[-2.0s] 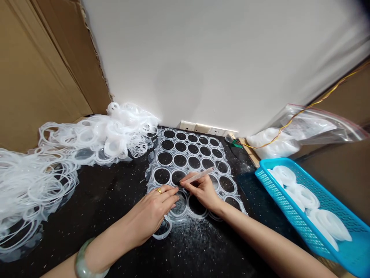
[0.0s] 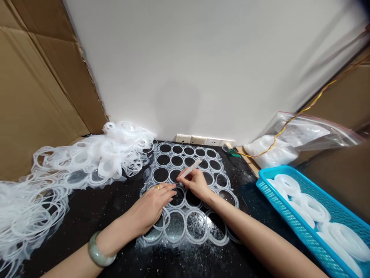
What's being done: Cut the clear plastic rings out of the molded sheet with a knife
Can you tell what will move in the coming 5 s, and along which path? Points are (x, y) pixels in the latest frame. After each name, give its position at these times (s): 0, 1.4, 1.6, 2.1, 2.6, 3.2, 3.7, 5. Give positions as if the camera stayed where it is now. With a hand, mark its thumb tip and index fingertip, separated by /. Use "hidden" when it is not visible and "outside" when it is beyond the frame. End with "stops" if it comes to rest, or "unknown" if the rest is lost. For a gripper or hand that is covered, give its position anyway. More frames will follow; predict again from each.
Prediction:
slim metal knife: (190, 169) (187, 152) (188, 153) (187, 154) (188, 154) (179, 162) (219, 140) (196, 139)
small bunch of clear rings: (161, 219) (160, 192) (162, 191) (162, 192) (160, 191) (160, 190) (159, 191) hidden
left hand: (169, 199)/(179, 194) (168, 177)/(176, 174) (168, 177)/(177, 173) (171, 175)/(178, 173) (169, 174)/(178, 173) (169, 174)/(177, 173) (168, 175)/(176, 173) (162, 142)/(163, 143)
right hand: (177, 178)/(179, 180) (176, 161)/(177, 161) (176, 161)/(177, 162) (176, 161)/(177, 162) (181, 158)/(180, 159) (182, 160)/(177, 161) (213, 139)/(210, 140) (186, 143)/(186, 144)

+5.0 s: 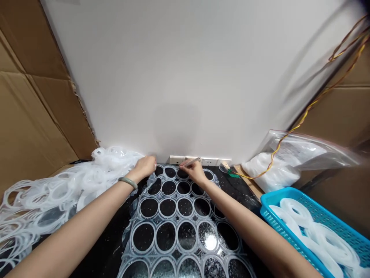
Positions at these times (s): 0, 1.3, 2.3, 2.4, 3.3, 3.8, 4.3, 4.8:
clear molded ring sheet: (185, 210) (186, 213) (185, 210) (186, 211) (190, 221) (189, 220) stops
slim metal knife: (190, 161) (178, 165) (212, 171) (219, 182) (214, 269) (217, 270) outside outside
small bunch of clear rings: hidden hidden (161, 191) (164, 207) outside outside outside outside
left hand: (156, 165)/(157, 166) (162, 187)/(171, 184) (168, 189)/(171, 189) (172, 205)/(175, 206) outside outside outside outside
right hand: (180, 167)/(180, 167) (169, 175)/(170, 176) (199, 179)/(200, 179) (203, 192)/(204, 192) outside outside outside outside

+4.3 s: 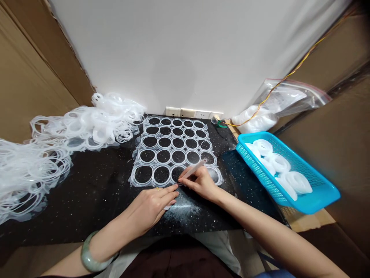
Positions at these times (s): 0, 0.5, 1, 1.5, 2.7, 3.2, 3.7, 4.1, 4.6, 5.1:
clear molded ring sheet: (178, 144) (177, 144) (177, 144) (178, 144) (151, 138) (167, 98) (179, 79) (176, 148) (175, 148) (172, 149)
slim metal knife: (193, 170) (191, 182) (193, 172) (240, 157) (211, 144) (288, 52) (298, 47) (245, 205) (176, 171) (152, 168)
small bunch of clear rings: (167, 208) (166, 205) (166, 207) (175, 201) (118, 105) (100, 64) (83, 26) (104, 196) (123, 216) (125, 217)
left hand: (172, 202)/(180, 194) (166, 201)/(180, 194) (164, 204)/(180, 199) (185, 197)/(190, 194) (130, 114)/(140, 106) unknown
right hand: (180, 180)/(181, 183) (181, 182)/(179, 183) (182, 177)/(180, 179) (217, 152)/(212, 150) (199, 151)/(199, 149) (249, 57)/(254, 62) (257, 45)/(260, 55) (228, 189)/(224, 185) (155, 177)/(152, 177) (134, 181)/(134, 183)

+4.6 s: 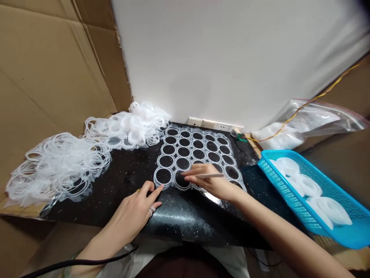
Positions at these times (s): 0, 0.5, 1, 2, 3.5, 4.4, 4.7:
slim metal knife: (206, 176) (180, 171) (179, 178) (178, 175) (171, 156) (176, 177) (175, 178)
small bunch of clear rings: (151, 211) (153, 213) (154, 212) (154, 213) (150, 177) (144, 160) (143, 162)
left hand: (156, 201)/(163, 186) (156, 204)/(162, 189) (156, 204)/(162, 189) (154, 203)/(163, 188) (158, 173)/(159, 163) (153, 154)/(156, 159) (152, 159)/(155, 162)
right hand: (187, 179)/(182, 179) (164, 181)/(162, 182) (164, 183)/(161, 184) (163, 183)/(167, 186) (161, 166)/(164, 168) (166, 173)/(161, 157) (166, 173)/(161, 159)

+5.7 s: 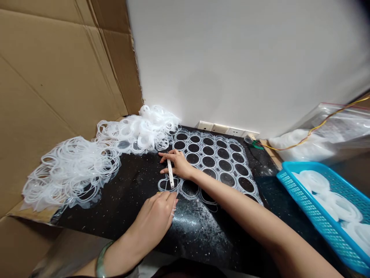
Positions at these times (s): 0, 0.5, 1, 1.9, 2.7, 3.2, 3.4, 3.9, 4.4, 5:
slim metal knife: (171, 172) (190, 153) (187, 162) (186, 167) (199, 139) (209, 147) (217, 156) (216, 183) (207, 166) (208, 167)
small bunch of clear rings: (165, 201) (162, 197) (163, 201) (162, 199) (162, 197) (153, 190) (162, 186) (173, 223) (179, 200) (179, 201)
left hand: (172, 202)/(179, 197) (167, 187)/(173, 180) (161, 192)/(175, 183) (165, 189)/(175, 183) (164, 188)/(175, 182) (163, 181)/(167, 178) (171, 180)/(174, 179) (185, 214)/(192, 208) (188, 192)/(194, 187) (187, 192)/(193, 187)
right hand: (160, 174)/(160, 163) (177, 156)/(176, 162) (173, 171)/(180, 170) (176, 164)/(180, 165) (193, 133)/(193, 135) (194, 155)/(201, 156) (202, 163)/(208, 164) (201, 193)/(206, 194) (193, 173)/(199, 174) (193, 173)/(199, 176)

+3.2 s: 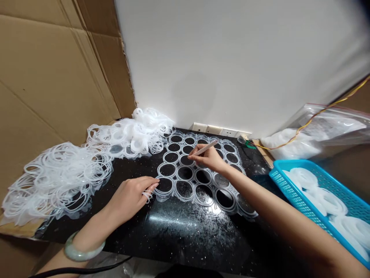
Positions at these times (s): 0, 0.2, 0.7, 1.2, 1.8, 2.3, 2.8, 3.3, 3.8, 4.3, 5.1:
slim metal knife: (204, 149) (211, 158) (212, 185) (202, 169) (203, 169) (199, 185) (206, 157) (205, 151) (211, 190) (218, 190) (217, 190)
small bunch of clear rings: (148, 195) (157, 191) (169, 229) (175, 204) (175, 205) (175, 204) (174, 204) (172, 199) (170, 183) (168, 184) (170, 182)
left hand: (157, 186)/(162, 182) (166, 184)/(170, 182) (181, 219)/(188, 212) (183, 195)/(190, 190) (183, 195)/(189, 189) (181, 194)/(187, 190) (182, 195)/(187, 195) (182, 193)/(185, 194) (180, 179)/(183, 176) (177, 178)/(182, 176) (178, 177)/(180, 178)
right hand: (189, 158)/(196, 158) (197, 165)/(204, 166) (196, 196)/(202, 196) (188, 176)/(195, 177) (188, 176)/(195, 178) (188, 180)/(188, 181) (197, 149)/(195, 151) (193, 152)/(196, 154) (197, 191)/(198, 190) (201, 186)/(204, 188) (201, 186)/(203, 189)

